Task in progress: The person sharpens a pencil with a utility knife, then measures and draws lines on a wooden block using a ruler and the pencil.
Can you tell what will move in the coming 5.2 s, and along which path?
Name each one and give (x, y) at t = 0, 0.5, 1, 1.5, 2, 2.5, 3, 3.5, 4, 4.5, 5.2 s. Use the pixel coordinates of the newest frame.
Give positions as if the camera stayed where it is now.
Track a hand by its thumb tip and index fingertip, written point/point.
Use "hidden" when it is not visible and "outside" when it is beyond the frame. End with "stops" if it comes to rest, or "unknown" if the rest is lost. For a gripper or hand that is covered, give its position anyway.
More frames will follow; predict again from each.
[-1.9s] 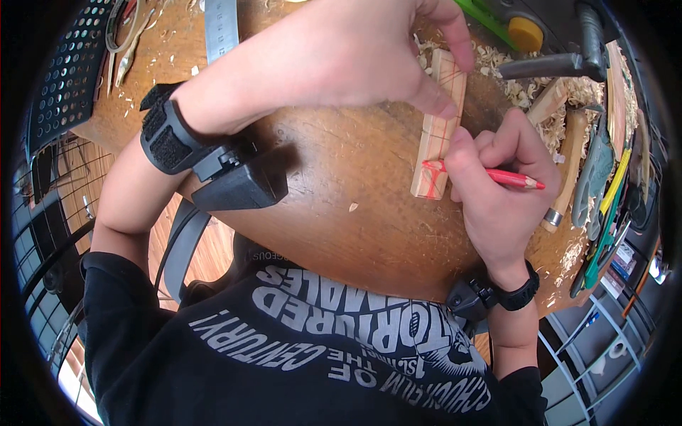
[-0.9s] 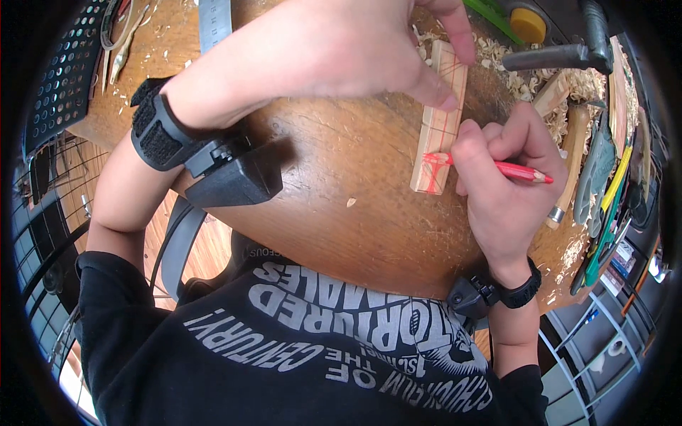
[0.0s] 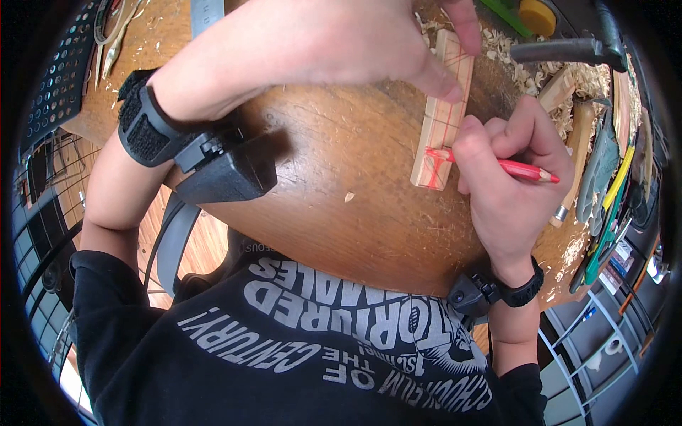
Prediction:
left hand: (459, 87)/(463, 52) (461, 92)/(466, 53) (468, 94)/(468, 58) (470, 93)/(467, 56) (468, 91)/(462, 56) (468, 96)/(468, 57) (472, 99)/(467, 54) stops

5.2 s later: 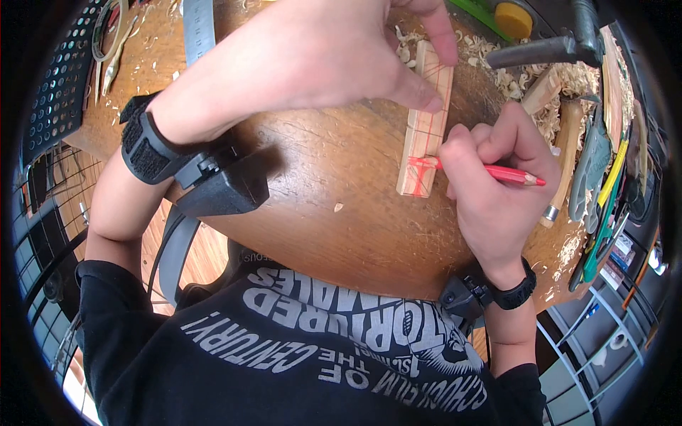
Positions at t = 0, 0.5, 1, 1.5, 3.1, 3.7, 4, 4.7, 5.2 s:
wooden block with grid lines and red markings: (427, 118) (427, 117) (431, 120) (414, 131) (408, 145) stops
red double-ended pencil: (481, 170) (534, 168) (553, 176) (557, 165) (510, 163) stops
left hand: (451, 108)/(443, 65) (450, 103)/(444, 64) (406, 119)/(449, 89) (381, 138)/(412, 105) (386, 156)/(388, 122) stops
right hand: (454, 130)/(491, 166) (521, 110)/(528, 151) (562, 114)/(547, 157) (554, 115)/(554, 153) (485, 128)/(517, 163) (488, 126)/(522, 163) stops

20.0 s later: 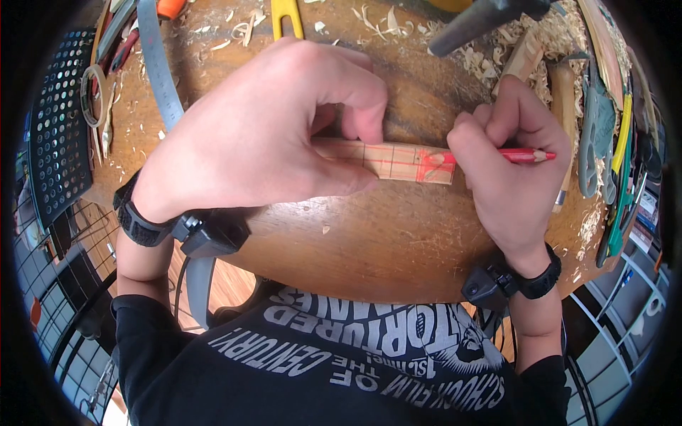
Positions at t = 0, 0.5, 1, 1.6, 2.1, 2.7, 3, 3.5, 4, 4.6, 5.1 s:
wooden block with grid lines and red markings: (373, 159) (373, 159) (373, 159) (373, 160) (374, 162) (374, 163) (374, 163) (374, 165) (374, 165) (371, 118) (386, 111)
red double-ended pencil: (496, 155) (496, 155) (494, 154) (492, 160) (490, 165) (489, 163) (488, 163) (490, 167) (489, 167) (527, 144) (498, 147)
left hand: (358, 175)/(353, 143) (356, 175)/(354, 143) (359, 176)/(351, 142) (359, 177)/(354, 145) (358, 177)/(354, 145) (358, 177)/(354, 145) (355, 180)/(353, 148) (357, 180)/(348, 149) (356, 181)/(349, 149) (332, 115)/(394, 104) (345, 99)/(363, 70)
right hand: (453, 123)/(498, 152) (455, 122)/(500, 151) (455, 122)/(500, 151) (453, 122)/(499, 155) (450, 128)/(496, 162) (449, 128)/(497, 161) (449, 125)/(496, 159) (450, 131)/(497, 160) (450, 130)/(498, 164) (531, 83)/(509, 116) (479, 97)/(451, 113)

